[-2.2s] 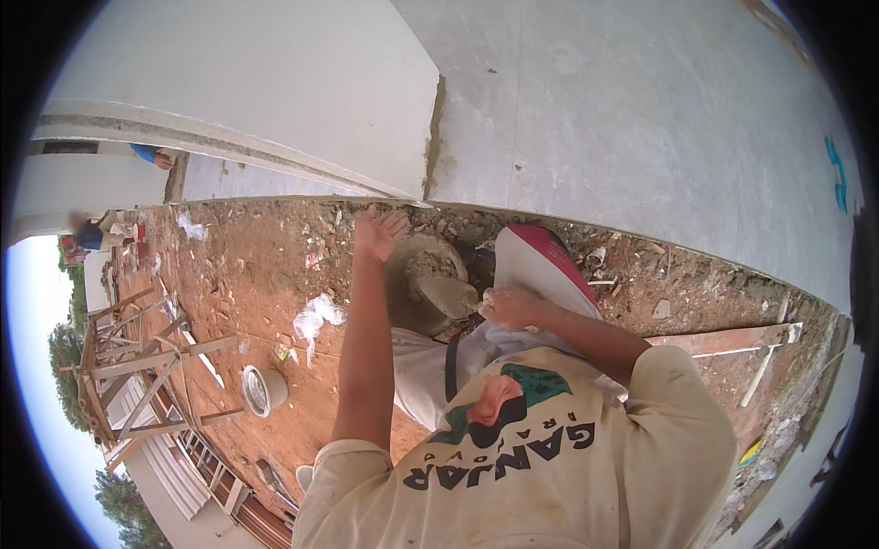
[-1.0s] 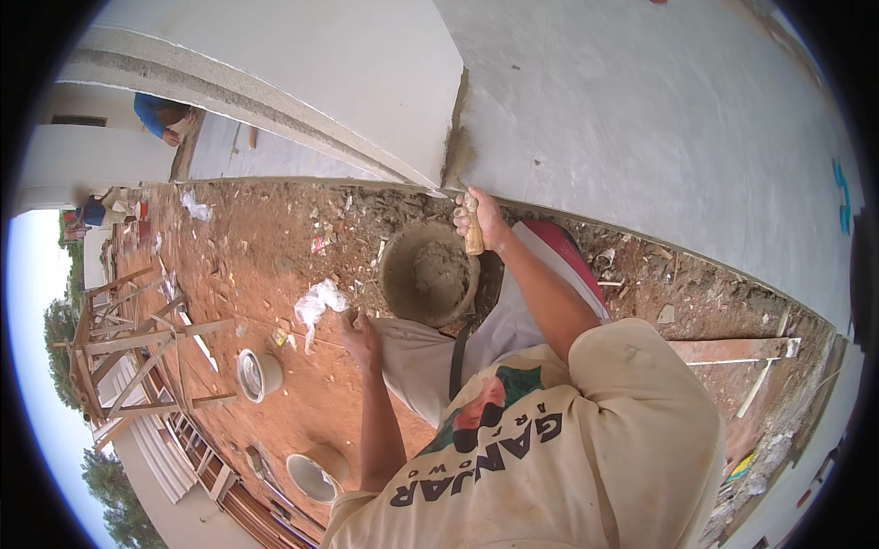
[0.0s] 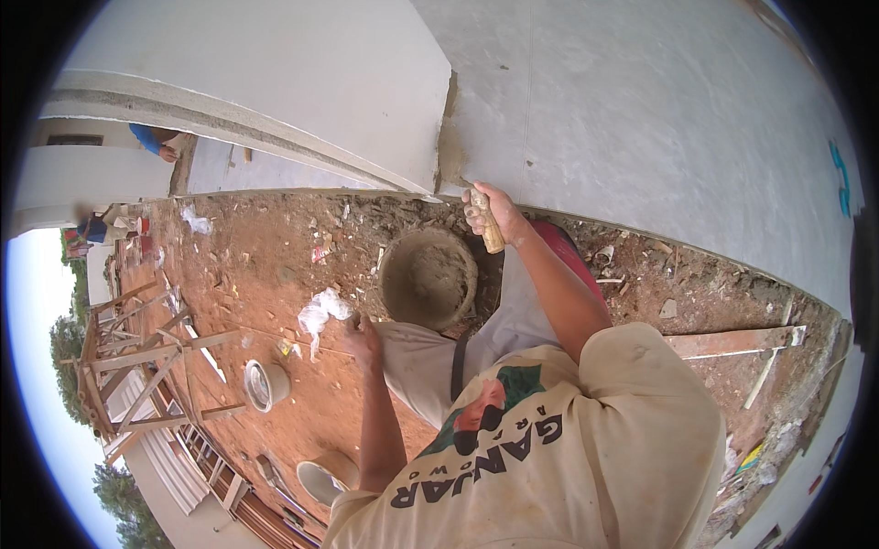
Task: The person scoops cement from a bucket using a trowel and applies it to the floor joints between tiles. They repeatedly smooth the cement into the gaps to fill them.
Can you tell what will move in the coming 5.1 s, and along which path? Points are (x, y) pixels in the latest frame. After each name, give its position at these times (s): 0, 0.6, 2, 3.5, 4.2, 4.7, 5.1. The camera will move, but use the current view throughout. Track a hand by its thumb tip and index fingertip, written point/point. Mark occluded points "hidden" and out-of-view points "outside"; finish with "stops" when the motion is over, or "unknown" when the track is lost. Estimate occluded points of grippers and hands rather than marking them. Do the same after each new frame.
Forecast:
wooden-handled trowel: (459, 173) (462, 159) (489, 249) (462, 128) (458, 145) (463, 123) (464, 156)
right hand: (477, 181)/(469, 198) (475, 165)/(468, 181) (515, 250)/(516, 273) (469, 116)/(466, 133) (459, 141)/(456, 159) (468, 124)/(463, 138) (472, 156)/(467, 172)

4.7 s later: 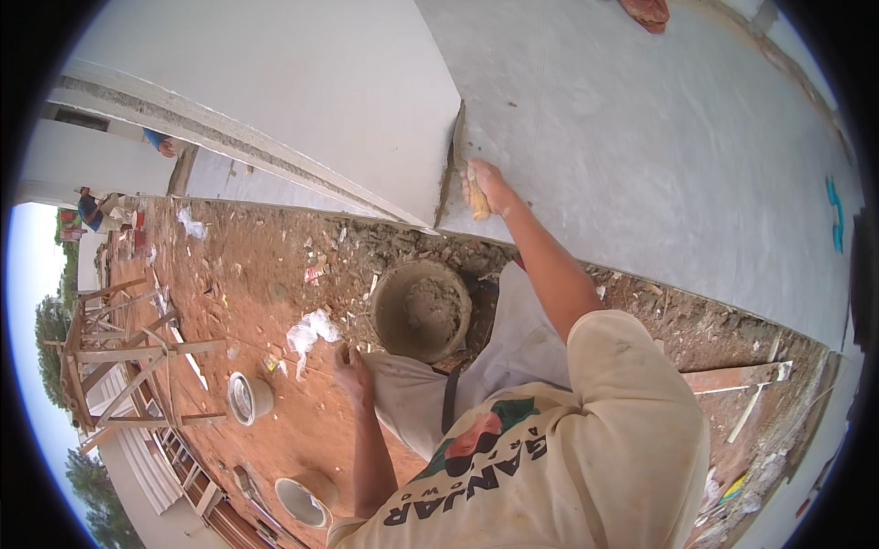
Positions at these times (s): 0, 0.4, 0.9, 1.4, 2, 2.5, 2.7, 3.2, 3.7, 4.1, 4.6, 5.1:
wooden-handled trowel: (464, 159) (463, 193) (453, 193) (452, 193) (445, 200) (467, 162) (453, 179) (477, 162) (470, 135) (456, 169) (462, 199) (450, 203)
right hand: (470, 160)/(463, 174) (472, 193)/(465, 209) (461, 193)/(453, 209) (458, 197)/(451, 212) (452, 205)/(444, 220) (472, 162)/(464, 174) (461, 177)/(453, 190) (489, 162)/(480, 174) (478, 134)/(469, 146) (464, 166)/(458, 179) (470, 200)/(462, 216) (455, 205)/(448, 219)

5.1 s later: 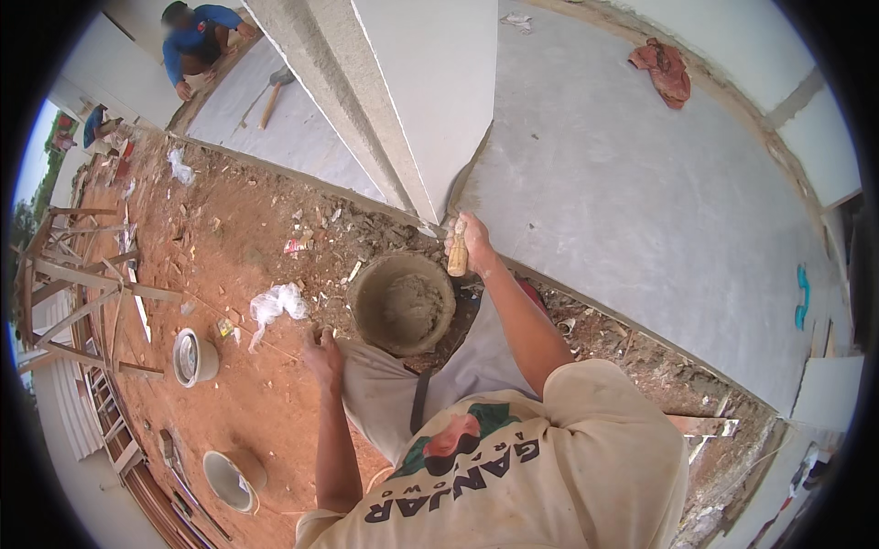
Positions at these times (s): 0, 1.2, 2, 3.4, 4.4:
wooden-handled trowel: (456, 209) (540, 291) (719, 464) (804, 149) (673, 14)
cement-coated bucket of mortar: (402, 305) (401, 305) (363, 383) (571, 206) (608, 134)
left hand: (325, 332)/(316, 325) (353, 294)/(346, 300) (330, 365)/(333, 381) (446, 276)/(472, 307) (614, 157)/(631, 161)
right hand: (460, 211)/(450, 224) (545, 319)/(540, 331) (709, 489)/(710, 487) (812, 162)/(817, 173) (677, 10)/(683, 22)

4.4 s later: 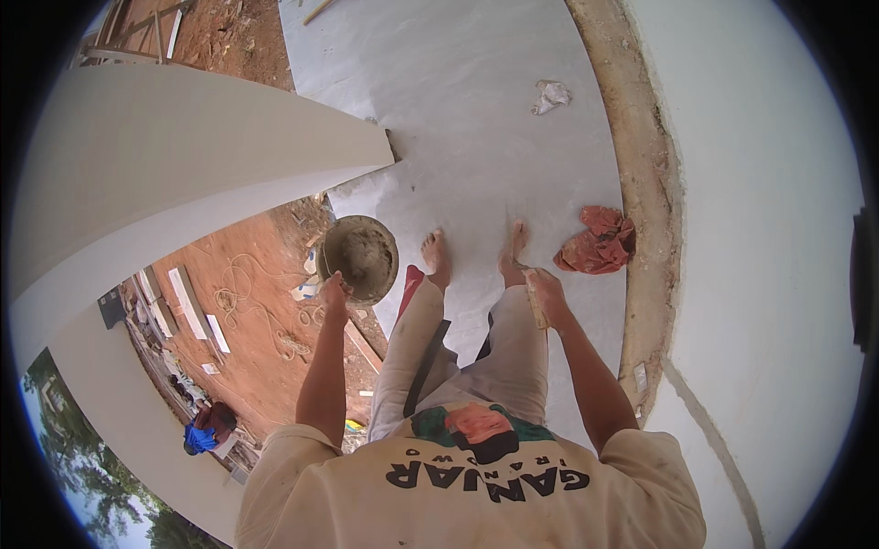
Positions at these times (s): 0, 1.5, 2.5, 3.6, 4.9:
wooden-handled trowel: (523, 268) (401, 173) (402, 172) (399, 159) (433, 193)
cement-coated bucket of mortar: (358, 259) (377, 231) stops
left hand: (337, 271)/(340, 278) (384, 237)/(372, 230) (433, 232)/(414, 225) (438, 234)/(423, 221) (425, 251)/(407, 232)
right hand: (528, 272)/(525, 278) (405, 186)/(410, 193) (412, 189)/(416, 186) (409, 171)/(412, 164) (454, 182)/(445, 169)

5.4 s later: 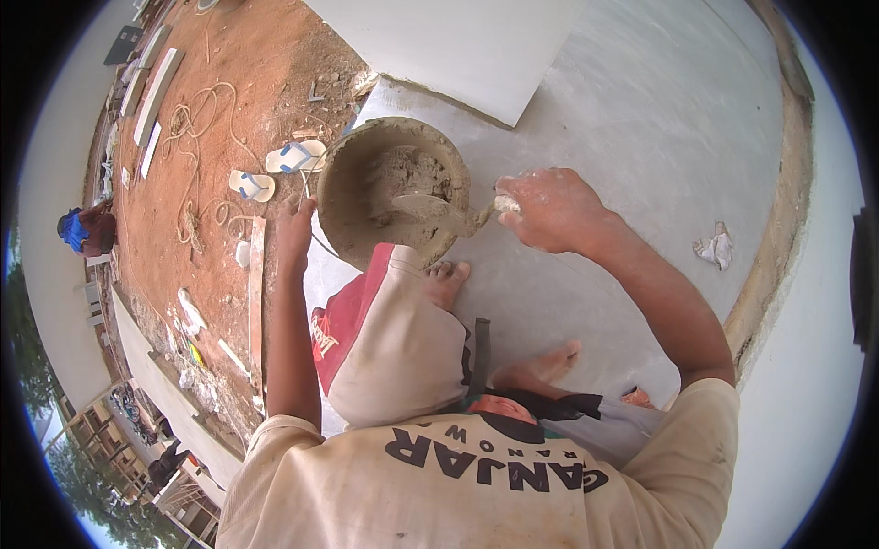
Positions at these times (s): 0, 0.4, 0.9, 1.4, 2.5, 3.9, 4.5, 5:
wooden-handled trowel: (453, 215) (449, 211) (439, 231) (568, 187) (529, 126) (520, 150) (506, 160) (516, 159)
cement-coated bucket of mortar: (393, 195) (419, 193) (431, 195) (390, 197) (411, 197) stops
left hand: (314, 197)/(312, 195) (336, 180)/(344, 185) (356, 178)/(358, 195) (320, 194)/(323, 198) (505, 376)/(475, 292) (536, 364)/(554, 310) (537, 369)/(556, 306) (532, 371)/(564, 308)
right hand: (516, 215)/(517, 199) (502, 213)/(513, 208) (480, 244)/(483, 233) (597, 228)/(593, 226) (526, 157)/(529, 153) (522, 189)/(526, 175) (504, 196)/(516, 182) (516, 199)/(522, 181)

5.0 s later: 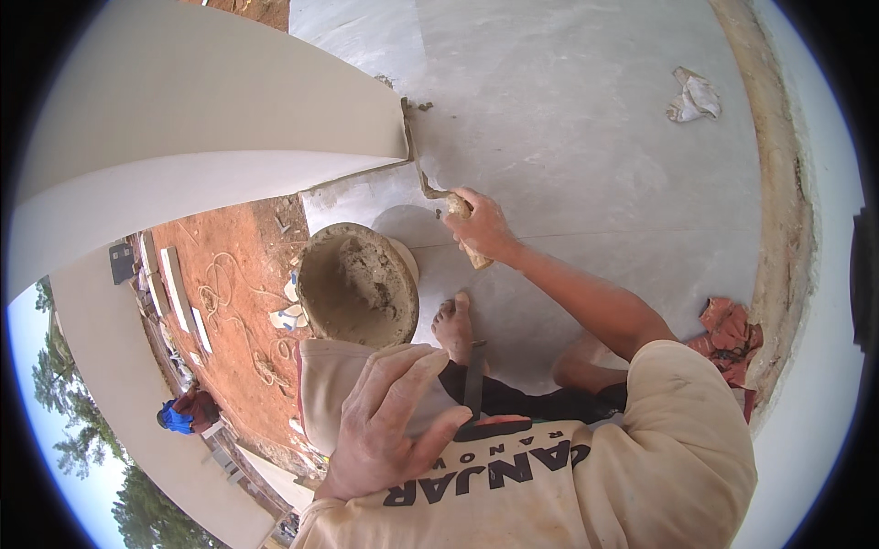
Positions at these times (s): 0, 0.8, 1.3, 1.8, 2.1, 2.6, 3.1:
wooden-handled trowel: (427, 185) (436, 153) (437, 142) (428, 143) (436, 144) (429, 152) (430, 154)
right hand: (450, 220)/(452, 196) (458, 180)/(457, 164) (460, 168)/(457, 151) (452, 169)/(449, 149) (463, 171)/(458, 148) (455, 178)/(450, 157) (454, 180)/(450, 159)

